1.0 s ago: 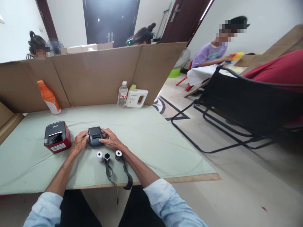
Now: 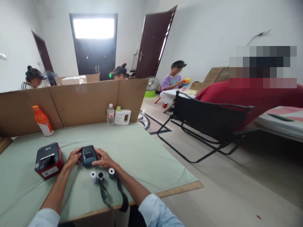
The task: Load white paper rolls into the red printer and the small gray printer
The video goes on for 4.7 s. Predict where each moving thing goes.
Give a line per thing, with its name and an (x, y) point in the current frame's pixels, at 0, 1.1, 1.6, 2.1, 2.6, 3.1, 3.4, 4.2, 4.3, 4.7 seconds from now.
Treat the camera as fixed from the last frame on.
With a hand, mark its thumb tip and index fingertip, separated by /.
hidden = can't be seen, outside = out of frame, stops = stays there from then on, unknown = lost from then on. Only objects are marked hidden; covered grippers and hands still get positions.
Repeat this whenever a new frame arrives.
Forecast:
small paper roll with short tail: hidden hidden hidden hidden (90, 152) (89, 151) (89, 151) (104, 148) (111, 154) (123, 169)
left hand: (83, 155)/(84, 147) (84, 157)/(84, 147) (83, 156)/(84, 147) (85, 150)/(84, 145) (84, 146)/(83, 149) (84, 154)/(86, 148) (85, 152)/(87, 151) (103, 152)/(105, 150) (108, 156)/(112, 155) (119, 169)/(126, 172)
right hand: (91, 166)/(91, 149) (92, 166)/(91, 149) (92, 166)/(92, 149) (93, 166)/(92, 150) (94, 161)/(93, 148) (92, 154)/(90, 152) (91, 151)/(89, 151) (108, 149)/(107, 149) (115, 155)/(114, 156) (127, 172)/(126, 173)

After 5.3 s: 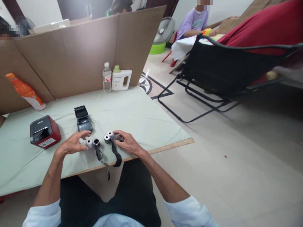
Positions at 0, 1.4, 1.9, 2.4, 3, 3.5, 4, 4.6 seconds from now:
white paper roll with long dark tail: (89, 143) (85, 144) (85, 142) (84, 142) (86, 149) (86, 151) (87, 155) (89, 156)
left hand: (88, 146)/(92, 133) (83, 148)/(89, 141) (85, 144)/(91, 135) (82, 146)/(87, 137) (87, 153)/(90, 144) (85, 157)/(86, 145) (85, 163)/(92, 145) (88, 164)/(93, 143)
right hand: (116, 141)/(111, 134) (111, 142)/(109, 134) (110, 142)/(107, 134) (107, 141)/(103, 134) (85, 154)/(84, 143) (84, 161)/(84, 144) (87, 156)/(86, 157) (88, 156)/(89, 159)

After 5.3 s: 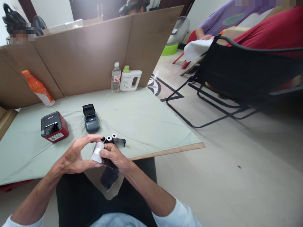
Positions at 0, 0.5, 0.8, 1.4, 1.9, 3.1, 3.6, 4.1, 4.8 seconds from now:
white paper roll with long dark tail: (98, 152) (93, 151) (91, 147) (91, 138) hidden (88, 138) stops
thin paper roll with wide black core: (103, 139) (103, 139) (103, 139) (103, 139) (104, 138) (88, 120) (88, 118) (90, 119) hidden
left hand: (99, 164)/(102, 139) (95, 161)/(98, 146) (88, 150)/(95, 142) (84, 140)/(93, 138) (100, 141)/(104, 140) (85, 122)/(86, 120) (86, 120)/(89, 116) (87, 120)/(91, 118) (86, 114)/(81, 105)
right hand: (99, 152)/(98, 157) (96, 148)/(92, 155) (95, 147)/(90, 155) (88, 182)/(87, 181) (100, 169)/(100, 177) (93, 126)/(92, 120) (93, 122)/(93, 120) (94, 123)/(92, 121) (94, 129)/(91, 123)

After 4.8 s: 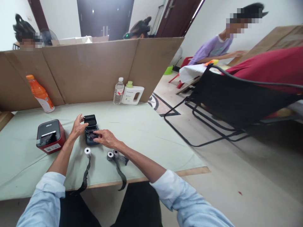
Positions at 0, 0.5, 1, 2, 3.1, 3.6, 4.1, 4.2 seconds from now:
small gray printer: (91, 133) (91, 134) (91, 135) (92, 134) (113, 129) stops
left hand: (87, 124)/(83, 114) (86, 142)/(90, 129) (90, 147)/(89, 129) (90, 146)/(89, 126) (100, 131)/(102, 122) (74, 154)/(73, 150) (43, 149)/(34, 140) (39, 146)/(29, 138)
right hand: (94, 141)/(92, 134) (97, 144)/(92, 136) (97, 145)/(93, 130) (95, 145)/(93, 121) (124, 135)/(126, 121) unknown

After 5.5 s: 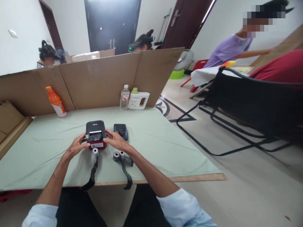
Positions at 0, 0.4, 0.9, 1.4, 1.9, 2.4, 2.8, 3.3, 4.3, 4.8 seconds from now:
red printer with black lid: (96, 135) (97, 134) (97, 134) (97, 134) (96, 133) (99, 128) stops
paper roll with glossy black strip: hidden hidden hidden hidden (96, 132) (96, 132) (95, 132) (95, 125) (101, 129) (99, 131)
left hand: (91, 143)/(92, 131) (92, 143)/(92, 131) (90, 144)/(90, 138) (90, 143)/(90, 139) (90, 142)/(90, 139) (93, 139)/(94, 135) (94, 133)/(95, 131) (96, 131)/(97, 129) (102, 128)/(102, 127) (102, 129)/(101, 128)
right hand: (103, 140)/(98, 130) (104, 141)/(98, 129) (104, 142)/(100, 129) (103, 142)/(101, 130) (103, 142)/(101, 130) (101, 142)/(100, 129) (96, 138)/(93, 134) (98, 118)/(97, 122) (115, 160)/(112, 149) (113, 159)/(110, 155)

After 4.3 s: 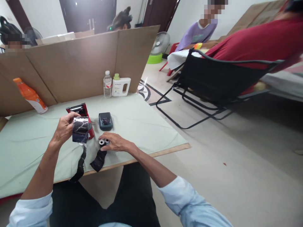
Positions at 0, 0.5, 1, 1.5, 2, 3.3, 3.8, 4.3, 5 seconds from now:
white paper roll with long dark tail: (84, 145) (84, 145) hidden hidden hidden (79, 147) (76, 132) (81, 121) (81, 124)
paper roll with long dark tail: (102, 143) (101, 146) hidden hidden hidden (86, 151) stops
small paper roll with short tail: (107, 141) hidden hidden hidden hidden (91, 148) stops
paper roll with glossy black strip: (80, 123) (77, 125) (96, 131) (106, 133) (103, 140) (99, 145) stops
left hand: (82, 121)/(82, 120) (82, 123)/(81, 122) (97, 128)/(97, 126) (105, 136)/(108, 136) (103, 143)/(107, 137) (76, 148)/(77, 146) (66, 136)/(71, 130) (74, 125)/(78, 120) (74, 126)/(79, 122)
right hand: (101, 150)/(98, 140) (100, 150)/(96, 147) (86, 152)/(85, 148) (114, 144)/(113, 138) (124, 159)/(122, 155) (106, 151)/(103, 150) (74, 144)/(74, 143) (79, 128)/(81, 130) (81, 130)/(83, 133)

